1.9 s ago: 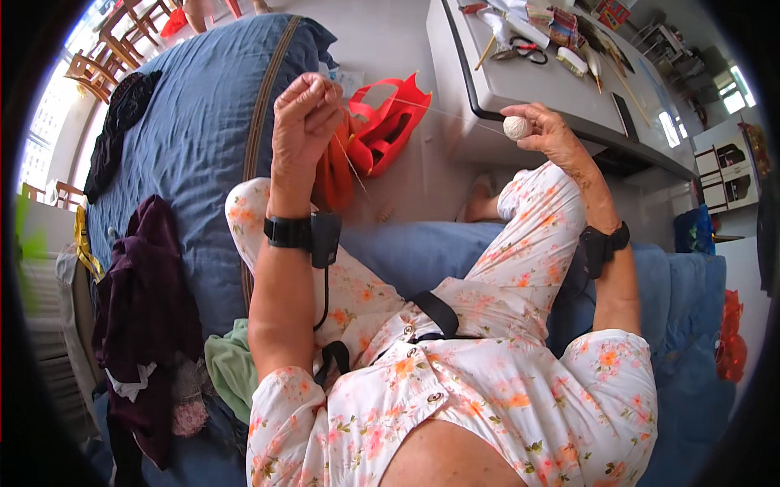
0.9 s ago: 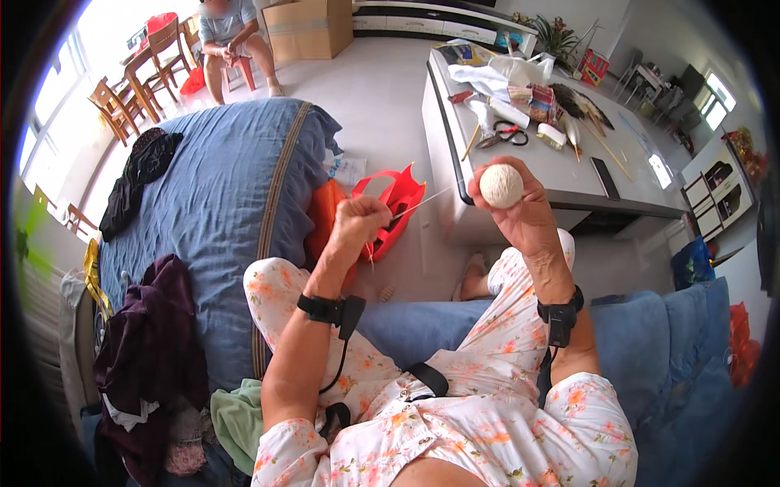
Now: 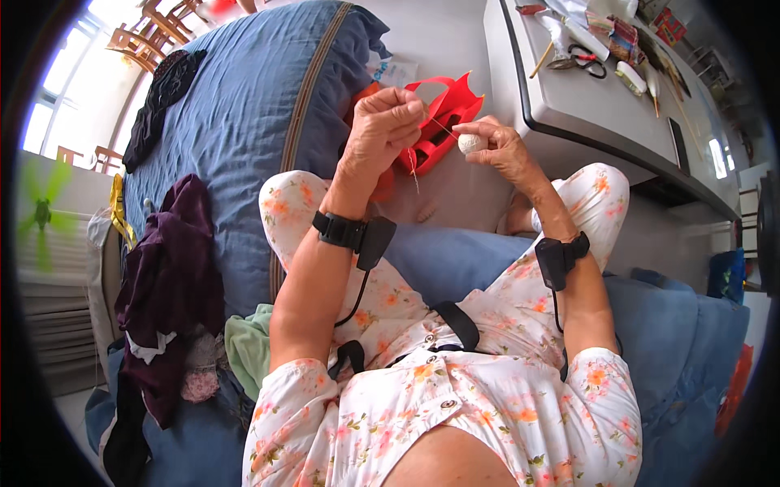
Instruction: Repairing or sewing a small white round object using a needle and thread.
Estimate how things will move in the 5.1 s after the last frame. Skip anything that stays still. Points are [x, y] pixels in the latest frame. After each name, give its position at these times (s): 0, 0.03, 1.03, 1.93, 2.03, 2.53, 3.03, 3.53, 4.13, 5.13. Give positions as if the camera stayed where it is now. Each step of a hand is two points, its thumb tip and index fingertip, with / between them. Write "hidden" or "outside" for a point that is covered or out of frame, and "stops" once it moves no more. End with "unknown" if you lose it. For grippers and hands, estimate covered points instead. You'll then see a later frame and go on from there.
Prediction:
small white thread ball: [470, 144] [468, 144] [482, 120] [485, 119] [477, 127] [461, 149] [507, 100] [505, 100] [460, 143] [483, 120]
needle with white thread: [414, 178] [413, 180] [424, 183] [429, 192] [424, 188] [412, 177] [429, 181] [434, 186] [429, 177] [430, 188]
left hand: [418, 105]/[419, 108] [414, 101]/[415, 103] [439, 123]/[439, 125] [458, 142]/[463, 146] [448, 130]/[453, 134] [437, 120]/[440, 123] [442, 122]/[455, 132] [458, 143]/[464, 151] [442, 124]/[447, 130] [463, 150]/[465, 156]
right hand: [468, 159]/[457, 129] [466, 163]/[453, 134] [497, 139]/[480, 102] [479, 132]/[481, 103] [474, 142]/[470, 111] [468, 169]/[450, 119] [520, 110]/[500, 84] [511, 101]/[503, 82] [456, 161]/[447, 121] [483, 124]/[482, 109]

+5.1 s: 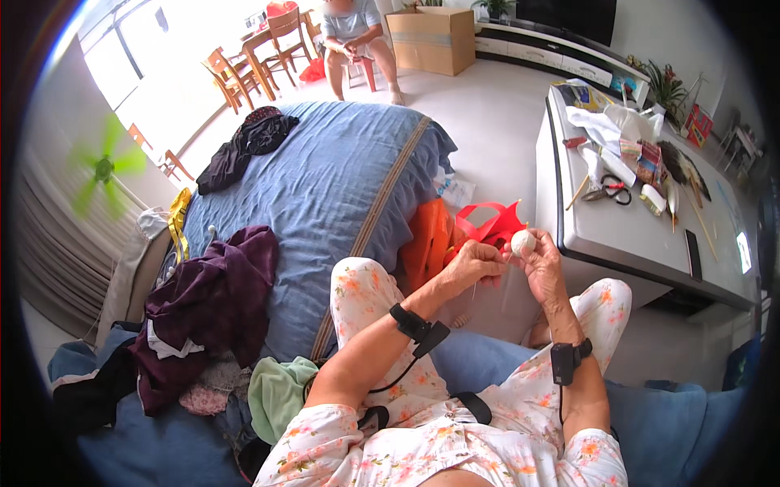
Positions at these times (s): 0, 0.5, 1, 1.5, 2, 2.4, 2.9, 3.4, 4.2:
small white thread ball: [523, 242] [508, 251] [505, 267] [499, 283] [505, 278] [511, 265] [521, 244] [517, 248] [514, 255]
needle with white thread: [473, 292] [471, 285] hidden hidden hidden [467, 285] [469, 292] [464, 287] [460, 280]
left hand: [504, 265]/[505, 270] [499, 257]/[498, 262] [497, 266]/[495, 264] [496, 270]/[492, 267] [498, 262]/[497, 261] [500, 261]/[498, 262] [505, 264]/[503, 268] [504, 261]/[504, 266] [495, 249]/[497, 254]
right hand: [522, 246]/[523, 232] [498, 266]/[501, 239] [502, 281]/[500, 255] [503, 296]/[497, 273] [507, 289]/[501, 258] [513, 280]/[508, 253] [530, 247]/[520, 233] [511, 257]/[517, 237] [519, 271]/[508, 241]

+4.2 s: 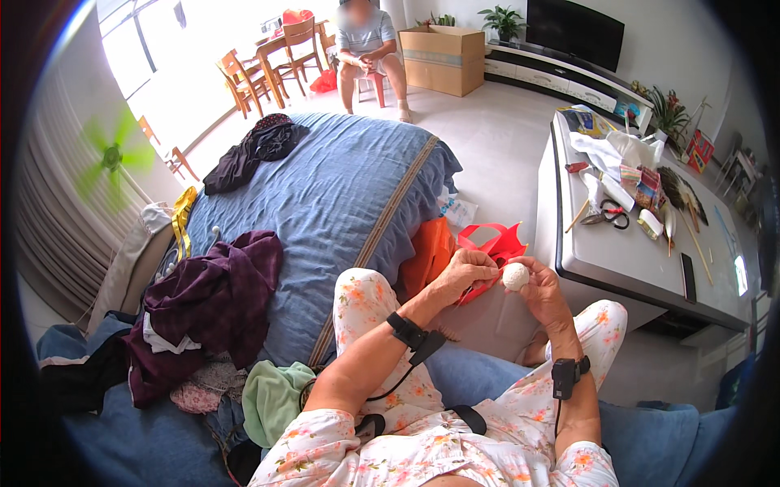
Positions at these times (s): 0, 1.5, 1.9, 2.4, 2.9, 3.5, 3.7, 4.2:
small white thread ball: [516, 276] [528, 260] [530, 257] [541, 250] [513, 269] [510, 274] [523, 260] [509, 270]
needle with white thread: [462, 298] [473, 302] [475, 307] [476, 309] [474, 301] [466, 295] [471, 302] [469, 301]
left hand: [498, 270]/[499, 275] [491, 267]/[491, 270] [496, 282]/[497, 284] [498, 293]/[500, 293] [496, 275]/[496, 277] [489, 263]/[490, 265] [498, 276]/[498, 278] [497, 272]/[497, 275]
right hand: [520, 291]/[510, 263] [518, 277]/[527, 243] [516, 277]/[528, 241] [527, 268]/[543, 231] [507, 283]/[508, 253] [513, 289]/[513, 258] [526, 270]/[527, 248] [503, 281]/[507, 256]

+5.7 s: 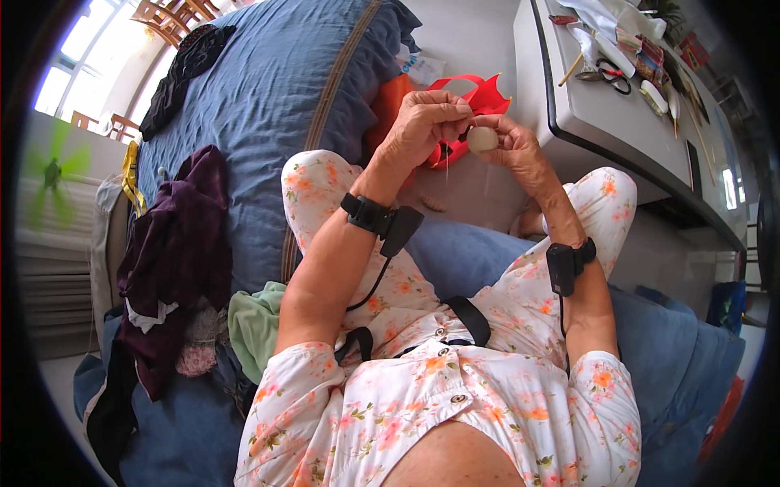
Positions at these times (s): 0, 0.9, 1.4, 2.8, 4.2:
small white thread ball: [483, 140] [498, 118] [488, 139] [484, 143] [502, 132]
left hand: [464, 108]/[465, 113] [484, 136]/[486, 140] [473, 122]/[475, 127] [464, 119]/[467, 126] [472, 113]/[475, 119]
right hand: [478, 155]/[473, 120] [493, 133]/[496, 104] [495, 147]/[487, 124] [481, 160]/[477, 125] [515, 150]/[491, 109]

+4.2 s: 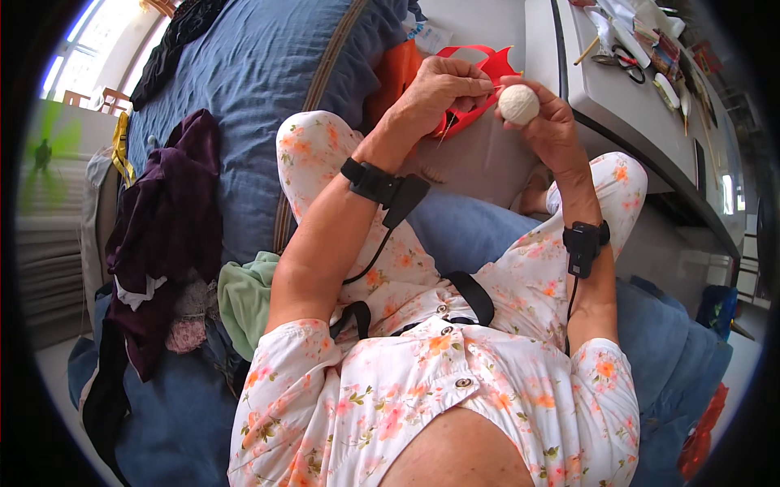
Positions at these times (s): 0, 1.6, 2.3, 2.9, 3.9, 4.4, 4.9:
small white thread ball: [518, 103] [501, 102] [498, 110] [515, 91] [512, 96] [509, 98] [498, 110]
needle with white thread: [446, 129] [450, 133] [450, 132] [446, 137] [454, 132] [463, 138] [447, 131]
left hand: [487, 82]/[489, 89] [483, 87]/[485, 93] [485, 84]/[489, 90] [493, 101]/[494, 106] [485, 91]/[486, 98] [497, 101]/[498, 107] [477, 89]/[478, 95]
right hand: [531, 123]/[507, 79] [511, 117]/[504, 87] [490, 128]/[488, 91] [524, 98]/[517, 73] [517, 109]/[507, 86] [505, 107]/[505, 78] [499, 126]/[495, 94]

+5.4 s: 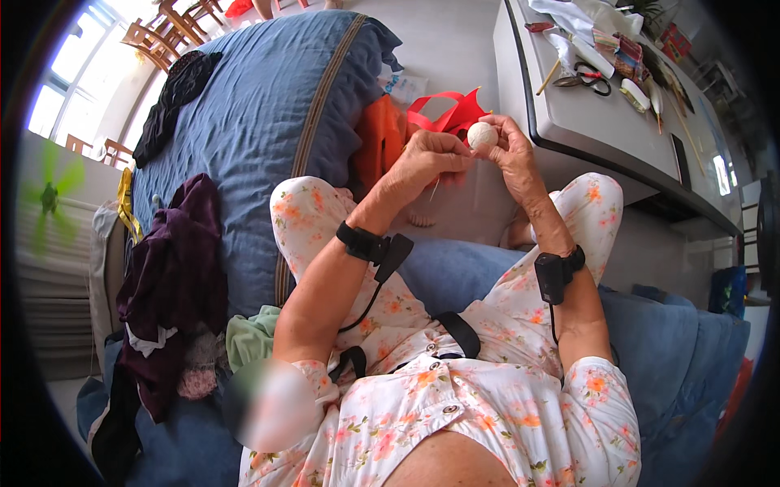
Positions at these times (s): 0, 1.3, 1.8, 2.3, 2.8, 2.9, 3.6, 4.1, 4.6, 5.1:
small white thread ball: [483, 138] [463, 157] [484, 131] [466, 152] [465, 161] [463, 166] [479, 129] [464, 162] [476, 145] [480, 138]
needle with white thread: [434, 189] [420, 183] [424, 185] [436, 188] [425, 181] [425, 181] [433, 187] [420, 181] [418, 189] [431, 183]
left hand: [467, 161]/[469, 167] [446, 130]/[450, 135] [459, 148]/[462, 154] [454, 139]/[457, 144] [453, 139]/[455, 144] [452, 139]/[456, 143] [463, 158]/[465, 162] [450, 138]/[453, 140] [455, 144]/[458, 150] [464, 152]/[466, 158]
right hand: [476, 145]/[478, 123] [459, 171]/[454, 139] [489, 142]/[482, 116] [465, 164]/[457, 133] [465, 178]/[453, 141] [464, 178]/[455, 145] [480, 133]/[480, 115] [465, 172]/[454, 142] [489, 148]/[474, 130] [478, 141]/[474, 124]

